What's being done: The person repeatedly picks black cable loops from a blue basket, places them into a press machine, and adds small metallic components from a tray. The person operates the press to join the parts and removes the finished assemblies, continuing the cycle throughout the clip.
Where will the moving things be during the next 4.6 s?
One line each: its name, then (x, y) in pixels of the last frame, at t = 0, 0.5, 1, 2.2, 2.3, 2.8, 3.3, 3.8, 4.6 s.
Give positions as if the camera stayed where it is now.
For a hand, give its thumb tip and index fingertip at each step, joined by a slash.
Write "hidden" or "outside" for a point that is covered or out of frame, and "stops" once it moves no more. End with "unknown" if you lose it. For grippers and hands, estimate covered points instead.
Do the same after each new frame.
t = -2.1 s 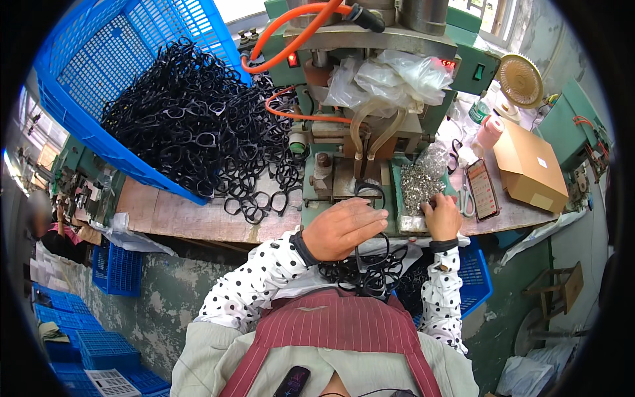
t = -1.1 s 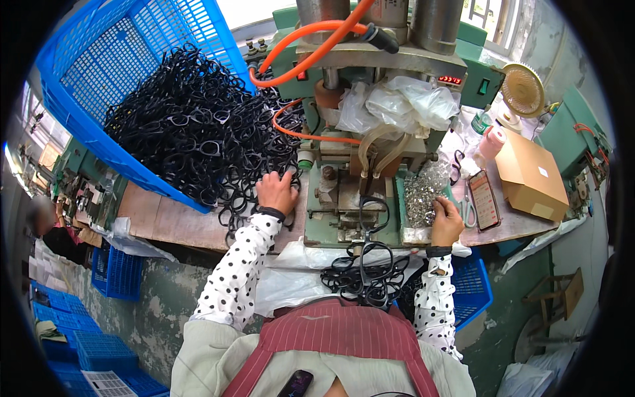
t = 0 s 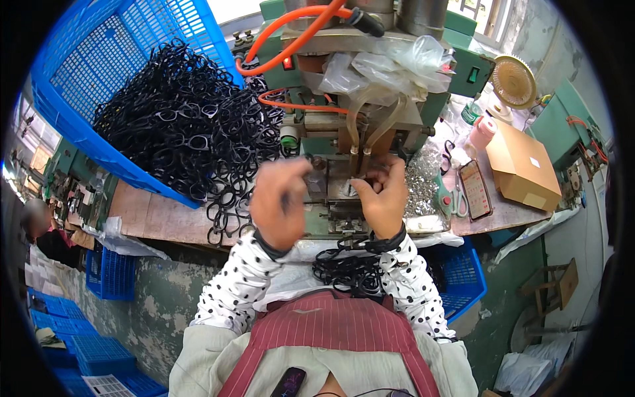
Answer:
black eyeglass frame: (290, 189) (288, 141) (293, 142) (367, 225) (367, 225) (367, 225) (372, 231) hidden hidden
black eyeglass frame: hidden hidden hidden hidden hidden (265, 185) (360, 214) (368, 232) (365, 226)
left hand: (305, 183)/(305, 167) (291, 150)/(297, 141) (293, 150)/(298, 142) (308, 209)/(310, 199) (283, 191)/(283, 177) (268, 179)/(263, 174) (366, 227)/(373, 208) (362, 241)/(380, 230) (327, 224)/(330, 205)
right hand: (355, 181)/(376, 160) (359, 179)/(379, 159) (359, 175)/(379, 158) (432, 190)/(434, 188) (437, 190)/(438, 187) (423, 191)/(425, 188) (371, 189)/(373, 177) (373, 178)/(388, 154) (431, 191)/(432, 191)

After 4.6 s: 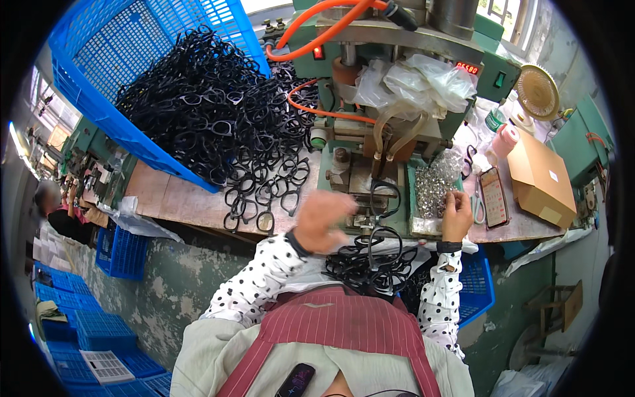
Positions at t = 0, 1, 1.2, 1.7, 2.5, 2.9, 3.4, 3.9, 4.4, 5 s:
black eyeglass frame: hidden (347, 196) (376, 209) (384, 224) (387, 223) (387, 223) (387, 223) (387, 223) hidden hidden
black eyeglass frame: hidden (265, 212) (265, 212) (265, 212) (265, 212) (265, 199) (357, 199) (371, 221) (336, 168) (383, 223)
left hand: (346, 218)/(351, 199) (353, 209)/(364, 193) (383, 230)/(397, 211) (380, 238)/(401, 228) (297, 202)/(285, 188) (272, 200)/(268, 189) (368, 215)/(380, 200) (383, 250)/(395, 236) (341, 178)/(347, 156) (377, 233)/(399, 222)
right hand: (450, 194)/(451, 195) (401, 185)/(407, 169) (388, 184)/(407, 164) (425, 174)/(444, 158) (443, 197)/(445, 194) (447, 197)/(449, 197) (433, 180)/(432, 175) (378, 177)/(401, 153) (379, 174)/(405, 152) (436, 203)/(444, 200)

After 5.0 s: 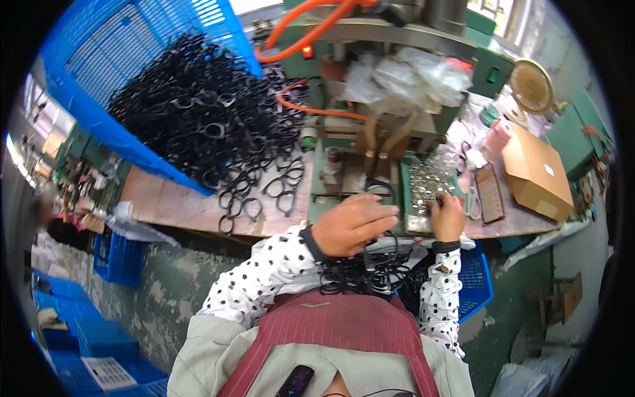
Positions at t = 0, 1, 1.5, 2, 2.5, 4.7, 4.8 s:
black eyeglass frame: (379, 221) (387, 222) (380, 222) (368, 243) hidden hidden hidden
black eyeglass frame: (283, 182) (256, 187) (260, 170) (352, 205) (370, 207) hidden hidden
black eyeglass frame: hidden hidden hidden hidden hidden (318, 191) (330, 200)
left hand: (373, 232)/(395, 220) (262, 197)/(260, 191) (265, 165)/(260, 164) (350, 211)/(361, 197) (364, 226)/(378, 217) (316, 192)/(317, 183) (333, 205)/(336, 192)
right hand: (432, 201)/(441, 197) (448, 190)/(446, 188) (389, 185)/(397, 169) (373, 170)/(394, 152) (377, 173)/(398, 156) (375, 175)/(394, 156) (371, 173)/(394, 154)

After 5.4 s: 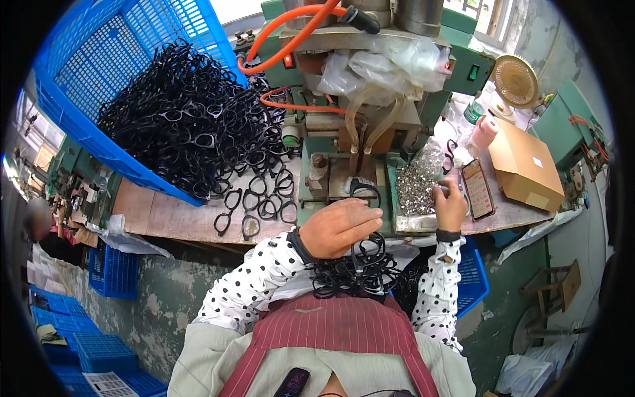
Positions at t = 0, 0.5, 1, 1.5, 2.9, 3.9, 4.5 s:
black eyeglass frame: (250, 215) (250, 215) (238, 202) (329, 204) (369, 226) stops
black eyeglass frame: hidden (270, 201) (270, 201) (270, 201) (270, 201) (262, 199) (328, 196)
left hand: (362, 235)/(380, 221) (336, 230)/(342, 215) (248, 206)/(241, 201) (331, 211)/(342, 196) (363, 235)/(383, 221) (266, 189)/(257, 190) (328, 208)/(342, 194)
right hand: (432, 191)/(439, 185) (432, 190)/(433, 188) (428, 193)/(429, 189) (388, 188)/(387, 178) (420, 178)/(431, 167) (433, 191)/(436, 188) (398, 183)/(397, 176)

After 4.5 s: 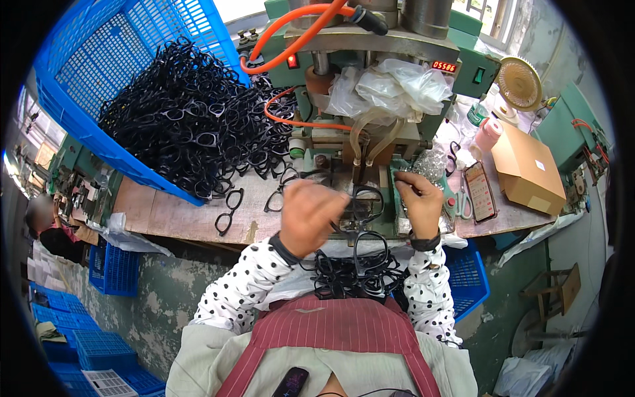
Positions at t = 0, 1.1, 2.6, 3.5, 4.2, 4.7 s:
black eyeglass frame: (329, 198) (367, 227) (374, 229) hidden hidden hidden
black eyeglass frame: (228, 211) (228, 211) (365, 211) (371, 228) stops
black eyeglass frame: (279, 196) (279, 196) (279, 196) (279, 196) (276, 192) (262, 174)
left hand: (329, 210)/(343, 196) (359, 241)/(383, 231) (368, 225)/(377, 208) (363, 240)/(385, 230) (264, 215)/(268, 208) (262, 180)/(255, 178)
right hand: (400, 184)/(399, 177) (420, 197)/(427, 192) (375, 190)/(380, 176) (430, 201)/(439, 195) (434, 193)/(436, 191) (416, 188)/(417, 183)

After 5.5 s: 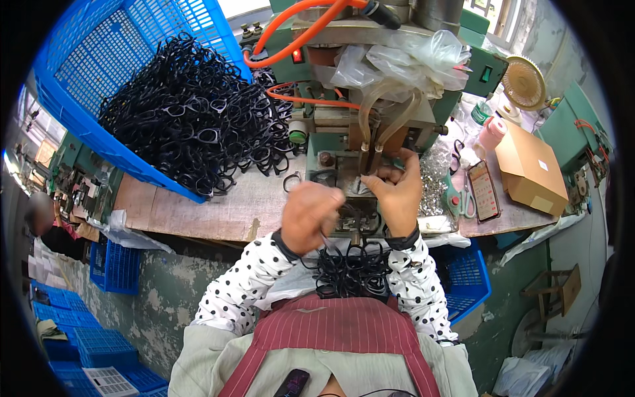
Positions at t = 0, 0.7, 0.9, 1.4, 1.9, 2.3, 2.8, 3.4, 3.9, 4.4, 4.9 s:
black eyeglass frame: (325, 212) (373, 228) (373, 227) (373, 227) (373, 227) (378, 249) hidden hidden hidden hidden hidden
black eyeglass frame: (292, 189) (292, 189) (292, 189) (289, 194) (332, 197) (363, 219) (373, 225) stops
bunch of black eyeglass frames: hidden hidden hidden hidden hidden hidden (266, 112) (266, 112) (276, 130) (269, 191) (274, 189)
left hand: (333, 213)/(341, 198) (365, 235)/(386, 224) (348, 231)/(362, 223) (290, 204)/(294, 199) (336, 209)/(342, 197) (374, 249)/(382, 229) (363, 241)/(388, 230) (297, 146)/(293, 132) (294, 144)/(293, 128) (254, 209)/(260, 205) (249, 159)/(250, 156)
right hand: (367, 175)/(387, 154) (421, 193)/(425, 190) (428, 188)/(431, 186) (433, 186)/(434, 186) (404, 184)/(404, 174) (367, 178)/(387, 156) (435, 188)/(444, 180) (434, 190)/(436, 190) (441, 189)/(441, 190) (439, 184)/(443, 184) (437, 186)/(438, 182)

